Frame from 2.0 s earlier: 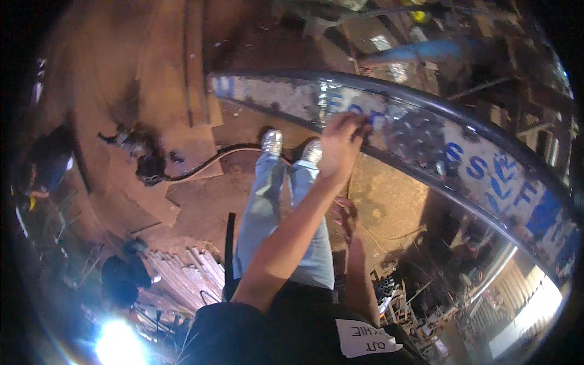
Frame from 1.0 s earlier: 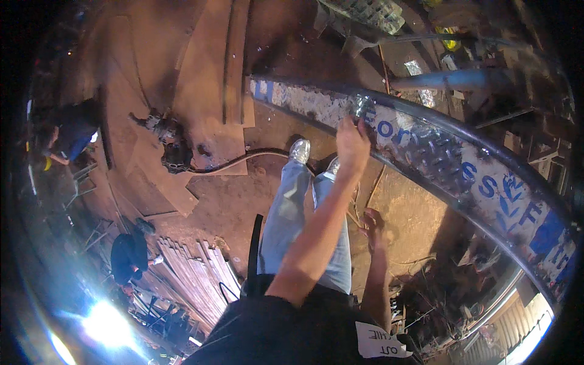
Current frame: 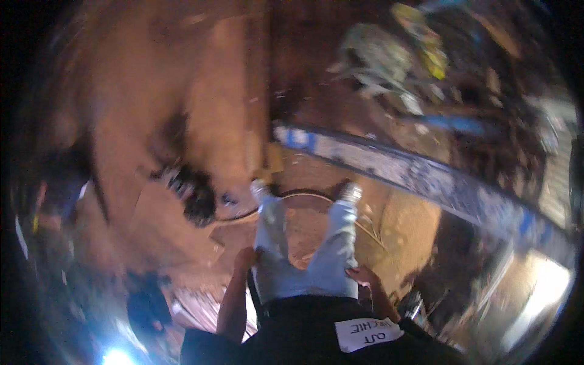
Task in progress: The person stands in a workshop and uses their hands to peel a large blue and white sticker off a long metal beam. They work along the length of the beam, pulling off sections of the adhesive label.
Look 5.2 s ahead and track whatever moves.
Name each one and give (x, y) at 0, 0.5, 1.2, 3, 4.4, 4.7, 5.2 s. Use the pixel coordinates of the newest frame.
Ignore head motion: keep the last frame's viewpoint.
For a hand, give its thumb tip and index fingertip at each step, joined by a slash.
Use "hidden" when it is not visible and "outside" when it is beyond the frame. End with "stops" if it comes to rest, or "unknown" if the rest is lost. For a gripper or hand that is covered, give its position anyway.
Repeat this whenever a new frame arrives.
left hand: (261, 252)/(253, 253) (289, 239)/(284, 239) (314, 233)/(311, 230) (290, 138)/(291, 131) (275, 133)/(280, 128) (285, 132)/(291, 127) (288, 130)/(292, 123)
right hand: (344, 270)/(346, 274) (320, 288)/(326, 291) (337, 274)/(337, 275) (298, 179)/(293, 167) (293, 136)/(293, 130) stops

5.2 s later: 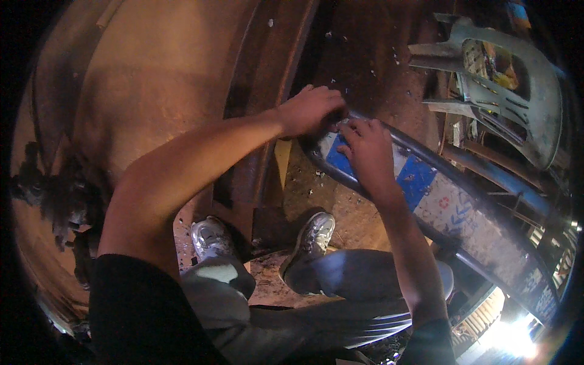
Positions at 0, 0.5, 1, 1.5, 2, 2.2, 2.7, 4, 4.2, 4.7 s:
small blue sticker scrap: hidden (350, 147) (368, 120) (340, 55) stops
left hand: (328, 122)/(344, 110) (328, 123)/(338, 103) (326, 124)/(342, 118) (330, 117)/(341, 113) (311, 118)/(330, 115) (324, 117)/(339, 117) (329, 118)/(341, 118) (325, 116)/(341, 116) (319, 117)/(337, 114) (322, 118)/(335, 115)
right hand: (344, 142)/(345, 134) (353, 154)/(349, 149) (373, 124)/(374, 115) (382, 117)/(379, 110) (375, 118)/(372, 110) (377, 119)/(375, 110) (376, 120)/(372, 111) (392, 111)/(382, 104) stops

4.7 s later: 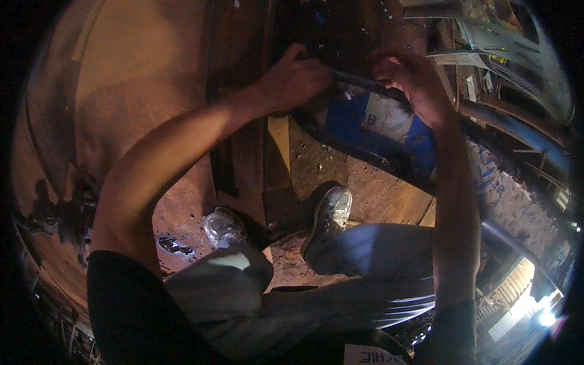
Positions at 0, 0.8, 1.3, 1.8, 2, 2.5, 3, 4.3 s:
left hand: (314, 87)/(327, 82) (291, 65)/(299, 49) (303, 93)/(310, 76) (296, 81)/(309, 72) (298, 81)/(311, 69) (294, 89)/(305, 77) (289, 77)/(309, 71) (286, 85)/(307, 77)

